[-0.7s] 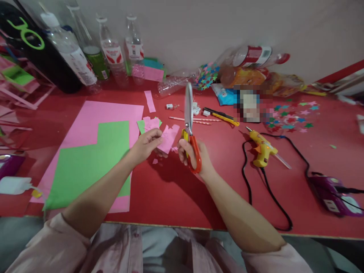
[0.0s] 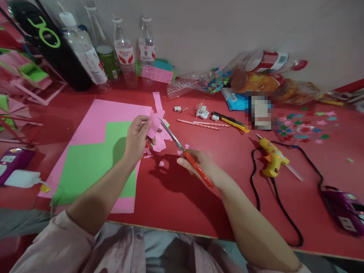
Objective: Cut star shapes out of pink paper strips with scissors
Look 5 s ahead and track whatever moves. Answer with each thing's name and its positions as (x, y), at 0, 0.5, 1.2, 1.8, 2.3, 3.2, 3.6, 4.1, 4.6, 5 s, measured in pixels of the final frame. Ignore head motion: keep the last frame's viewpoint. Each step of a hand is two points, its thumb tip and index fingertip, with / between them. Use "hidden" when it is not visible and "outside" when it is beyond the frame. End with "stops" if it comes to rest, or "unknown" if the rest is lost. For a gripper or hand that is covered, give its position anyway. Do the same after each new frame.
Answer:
notched pink paper strip: (155, 126) (156, 127) (154, 125) (151, 126) (151, 126) (148, 125) stops
left hand: (153, 120)/(150, 122) (160, 126)/(154, 123) (159, 125)/(156, 126) (158, 124)/(155, 127) (158, 125)/(154, 128) stops
right hand: (173, 163)/(188, 164) (173, 159)/(187, 164) (173, 159)/(185, 167) (173, 160)/(182, 168) (173, 158)/(183, 167) (172, 156)/(180, 168) (170, 158)/(180, 168) stops

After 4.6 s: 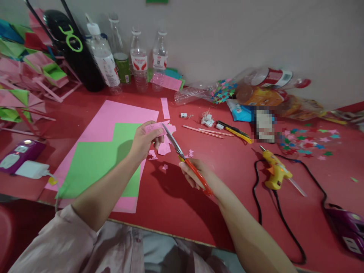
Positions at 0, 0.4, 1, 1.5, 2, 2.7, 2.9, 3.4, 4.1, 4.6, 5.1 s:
notched pink paper strip: (156, 128) (157, 128) (161, 131) (165, 132) (162, 134) (161, 134) (162, 134) (166, 131) stops
left hand: (164, 129)/(160, 132) (164, 129)/(160, 132) (160, 126)/(158, 129) (162, 128)/(157, 135) (158, 131)/(152, 134) (156, 130)/(151, 133) (159, 130)/(155, 133) (165, 128)/(157, 136) stops

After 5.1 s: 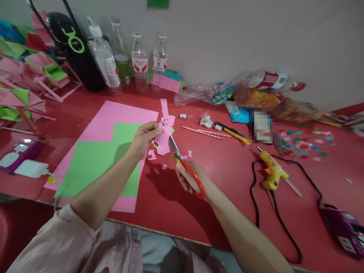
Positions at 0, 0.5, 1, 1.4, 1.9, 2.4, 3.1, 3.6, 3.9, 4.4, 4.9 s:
notched pink paper strip: (166, 131) (162, 129) (154, 121) (152, 119) (153, 118) (153, 119) (153, 118) (154, 119) (155, 119) (154, 123) (155, 125)
left hand: (164, 129)/(156, 135) (163, 128)/(162, 133) (156, 122)/(152, 125) (158, 123)/(153, 128) (158, 125)/(152, 130) (158, 126)/(149, 131) (159, 126)/(149, 131) (159, 127)/(154, 131) (159, 127)/(154, 131) (158, 126)/(155, 129) (161, 127)/(157, 131)

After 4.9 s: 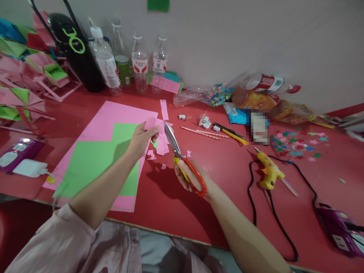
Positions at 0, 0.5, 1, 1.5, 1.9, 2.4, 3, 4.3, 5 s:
notched pink paper strip: (155, 125) (156, 126) (157, 126) (157, 126) (156, 125) (157, 126) (156, 122) (154, 124) (160, 115)
left hand: (160, 127)/(157, 131) (161, 127)/(157, 133) (161, 127)/(158, 133) (162, 127)/(158, 133) (161, 127)/(158, 131) (163, 128)/(160, 133) (157, 124)/(151, 131) (166, 127)/(162, 142) (156, 122)/(156, 128)

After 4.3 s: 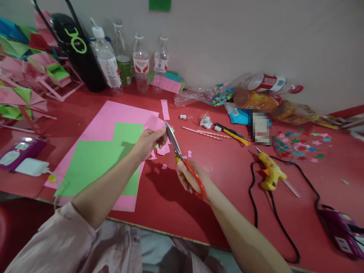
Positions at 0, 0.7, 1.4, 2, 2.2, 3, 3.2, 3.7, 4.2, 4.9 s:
notched pink paper strip: (155, 124) (161, 115) (162, 116) (164, 117) (163, 117) (161, 117) stops
left hand: (167, 127)/(163, 142) (157, 122)/(157, 128) (158, 125)/(156, 130) (160, 126)/(158, 130) (160, 126)/(158, 131) (158, 126)/(156, 131) (160, 127)/(157, 132) (161, 128)/(160, 132) stops

